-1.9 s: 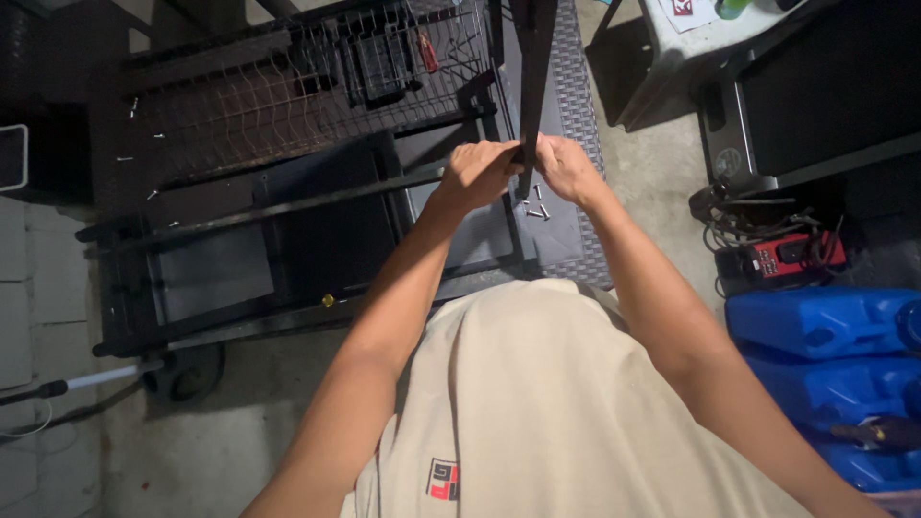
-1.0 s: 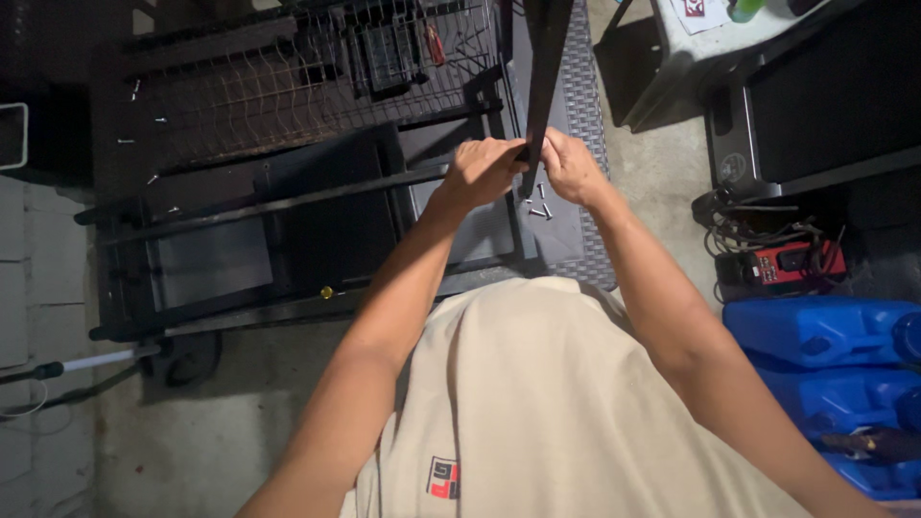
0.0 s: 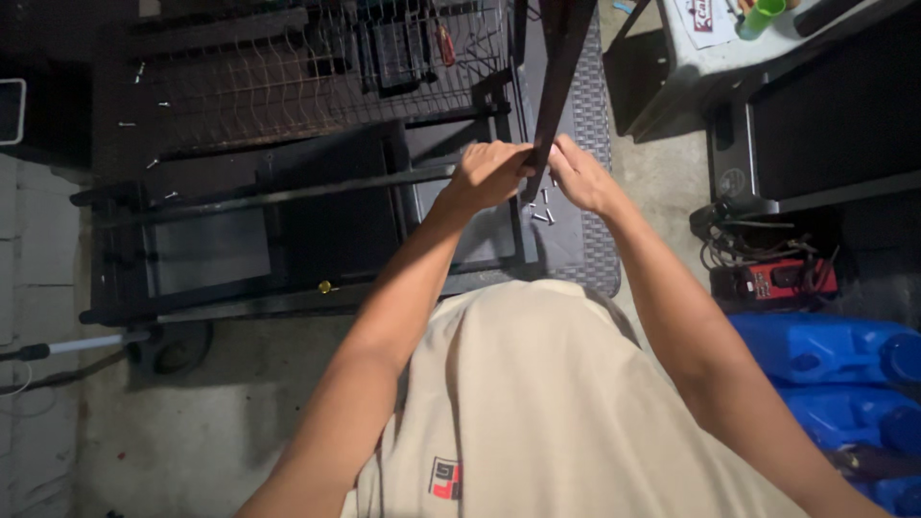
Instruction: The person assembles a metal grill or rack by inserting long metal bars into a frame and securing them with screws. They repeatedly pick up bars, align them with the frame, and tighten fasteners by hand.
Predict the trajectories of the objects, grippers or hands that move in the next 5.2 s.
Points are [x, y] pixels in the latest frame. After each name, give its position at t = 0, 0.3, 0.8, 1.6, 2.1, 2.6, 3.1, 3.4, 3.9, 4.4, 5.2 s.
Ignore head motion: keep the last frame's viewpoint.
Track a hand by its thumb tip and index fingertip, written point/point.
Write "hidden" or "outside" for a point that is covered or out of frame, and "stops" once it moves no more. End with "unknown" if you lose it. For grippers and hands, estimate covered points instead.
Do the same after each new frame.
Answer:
long black metal bar: [307, 193] [309, 191] [307, 195] [305, 193] [307, 199] [312, 203] [326, 200] [328, 204] [328, 213] [333, 201] [328, 204]
black metal side frame: [558, 65] [560, 67] [565, 74] [563, 70] [570, 75] [565, 71] [556, 68] [535, 77] [486, 92] [477, 82] [493, 117]
left hand: [529, 166]/[535, 152] [532, 168]/[534, 157] [528, 169]/[528, 161] [529, 165]/[528, 158] [535, 166]/[532, 161] [529, 169]/[528, 161] [529, 169]/[522, 165] [522, 169]/[516, 170] [507, 177]/[510, 179] [511, 173]/[513, 171] [496, 173]/[498, 162]
right hand: [551, 141]/[545, 158] [550, 144]/[541, 154] [553, 152]/[542, 150] [550, 143]/[541, 162] [554, 145]/[547, 148] [554, 148]/[545, 152] [539, 162]/[535, 136] [529, 164]/[527, 145] [525, 168]/[521, 140] [522, 167]/[523, 138] [526, 183]/[539, 141]

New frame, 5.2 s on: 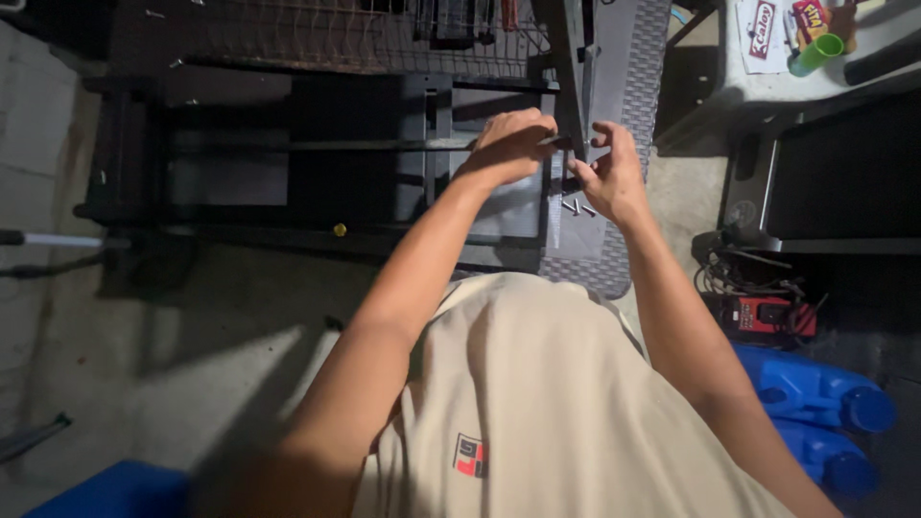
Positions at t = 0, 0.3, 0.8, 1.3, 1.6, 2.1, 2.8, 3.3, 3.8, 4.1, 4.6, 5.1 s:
silver screw: outside outside outside outside outside outside outside outside outside [149, 11] hidden hidden
left hand: [548, 149]/[552, 137] [552, 149]/[555, 141] [476, 197]/[471, 196] [302, 255]/[295, 258] [219, 238]/[210, 241] [122, 156]/[123, 153] [120, 19]/[115, 19] outside outside [162, 22]/[168, 20] [311, 137]/[320, 131] [464, 208]/[464, 198]
right hand: [573, 166]/[597, 125] [579, 165]/[594, 144] [510, 202]/[513, 206] [356, 233]/[361, 233] [273, 221]/[278, 216] [210, 142]/[214, 135] [184, 67]/[191, 68] [147, 27]/[158, 32] [155, 25]/[171, 31] [153, 13]/[169, 20] [320, 141]/[322, 137] [520, 226]/[520, 227]

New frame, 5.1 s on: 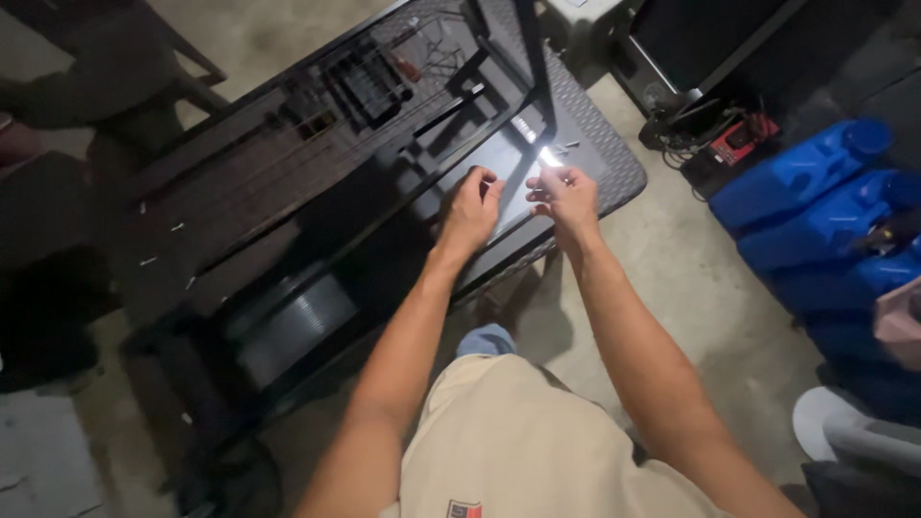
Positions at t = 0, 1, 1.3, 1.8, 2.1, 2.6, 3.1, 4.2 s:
black metal side frame: [530, 43] [451, 1] [438, 2] outside outside outside outside outside
silver screw: hidden [573, 58] [576, 53] [570, 50] [567, 55] [584, 47] [603, 27] [612, 22]
left hand: [500, 181]/[491, 179] [552, 89]/[531, 86] [556, 92]/[535, 95] [562, 75]/[539, 65] [563, 77]/[540, 71] [581, 62]/[557, 60] [587, 60]/[559, 45] [585, 62]/[563, 41]
right hand: [542, 170]/[541, 174] [561, 77]/[559, 75] [557, 76]/[555, 75] [554, 75]/[553, 73] [556, 79]/[555, 77] [570, 70]/[570, 69] [594, 58]/[577, 53] [591, 43]/[601, 56]

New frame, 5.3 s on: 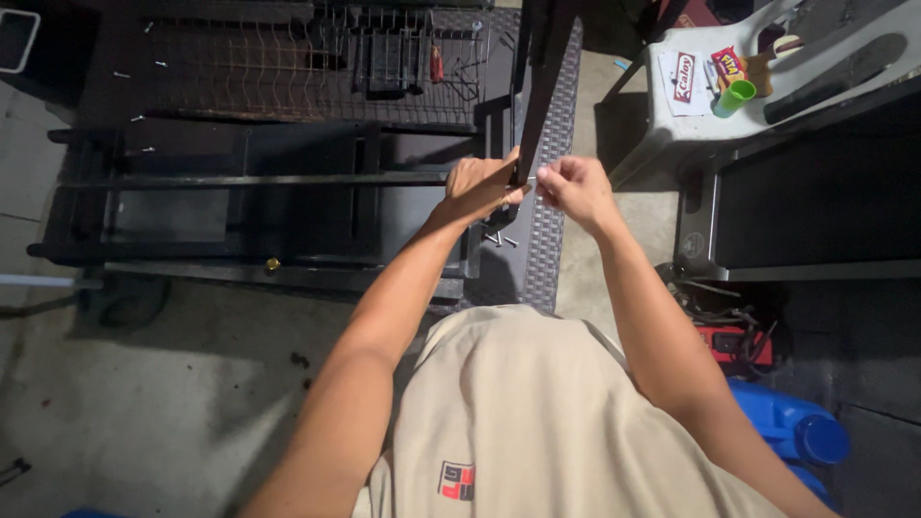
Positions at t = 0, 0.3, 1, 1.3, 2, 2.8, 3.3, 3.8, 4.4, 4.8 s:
black metal side frame: [547, 65] [541, 65] [552, 66] [543, 67] [566, 73] [547, 72] [556, 74] [563, 75] [557, 71] [565, 71]
small silver hex key: [543, 174] [542, 153] [541, 191] [540, 163] hidden hidden [542, 184] [541, 188] [541, 192] [542, 198]
right hand: [539, 172]/[545, 186] [534, 148]/[542, 156] [539, 191]/[545, 197] [540, 159]/[548, 168] [545, 183]/[541, 193] [546, 194]/[544, 177] [539, 158]/[538, 158] [542, 186]/[537, 184] [540, 182]/[538, 190] [542, 177]/[544, 191]

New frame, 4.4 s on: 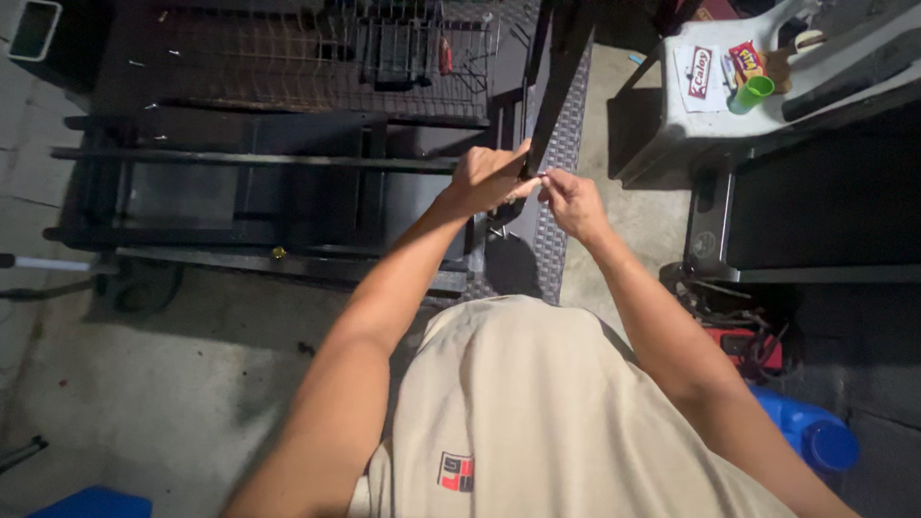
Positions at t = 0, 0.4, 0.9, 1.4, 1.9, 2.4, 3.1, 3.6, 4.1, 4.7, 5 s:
long black metal bar: [288, 160] [284, 162] [284, 160] [274, 158] [275, 153] [266, 153] [276, 157] [271, 155] [279, 161] [290, 166] [294, 166]
black metal side frame: [564, 65] [572, 64] [573, 69] [583, 69] [595, 74] [596, 73] [592, 70] [600, 74] [581, 73] [570, 67] [544, 77]
left hand: [535, 183]/[529, 137] [530, 189]/[534, 152] [518, 180]/[519, 175] [518, 181]/[523, 177] [525, 180]/[534, 175] [524, 182]/[531, 175] [522, 180]/[527, 176] [528, 180]/[533, 176] [519, 182]/[531, 174] [509, 186]/[523, 174] [499, 183]/[516, 175]
right hand: [545, 178]/[542, 185] [547, 172]/[549, 186] [549, 172]/[550, 186] [542, 182]/[543, 186] [555, 170]/[552, 182] [555, 190]/[548, 175] [552, 161]/[555, 179] [555, 162]/[551, 173] [545, 165]/[546, 178] [563, 141]/[556, 160] [540, 169]/[538, 181]

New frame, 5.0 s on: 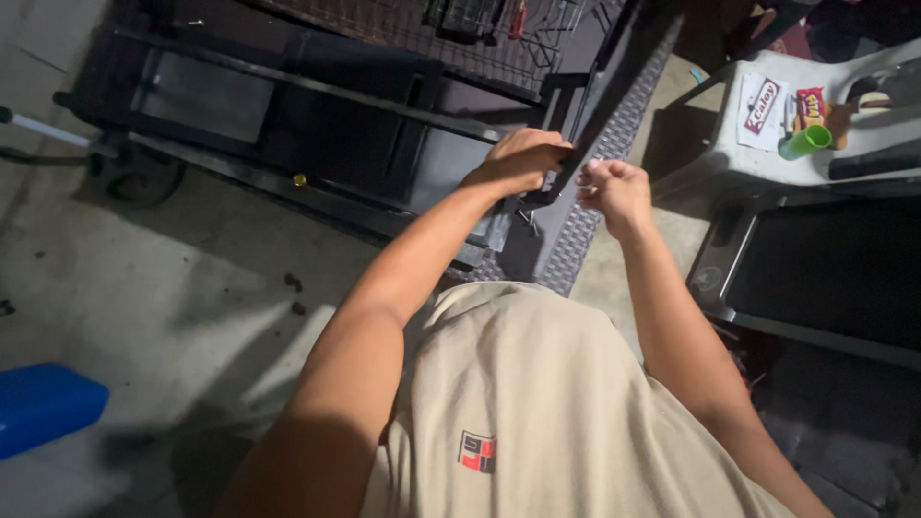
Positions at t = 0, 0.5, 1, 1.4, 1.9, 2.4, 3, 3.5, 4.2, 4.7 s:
black metal side frame: [630, 65] [580, 60] [569, 59] [576, 58] [584, 90] [584, 90] [584, 90] [584, 90] [584, 90] hidden
small silver hex key: [584, 184] [563, 195] [559, 192] [555, 191] hidden hidden hidden hidden hidden hidden
left hand: [551, 165]/[571, 160] [534, 157]/[546, 156] [531, 155]/[538, 154] [535, 160]/[540, 149] [498, 173]/[491, 168] [400, 216]/[401, 215] [306, 233]/[304, 232] [180, 144]/[175, 134] [159, 19]/[155, 15] [210, 10]/[217, 18]
right hand: [594, 160]/[588, 172] [572, 177]/[571, 187] [568, 180]/[567, 186] [567, 179]/[563, 180] [528, 180]/[532, 192] [467, 210]/[473, 221] [398, 231]/[403, 243] [254, 149]/[265, 156] [227, 76]/[237, 83] [226, 50]/[233, 59]

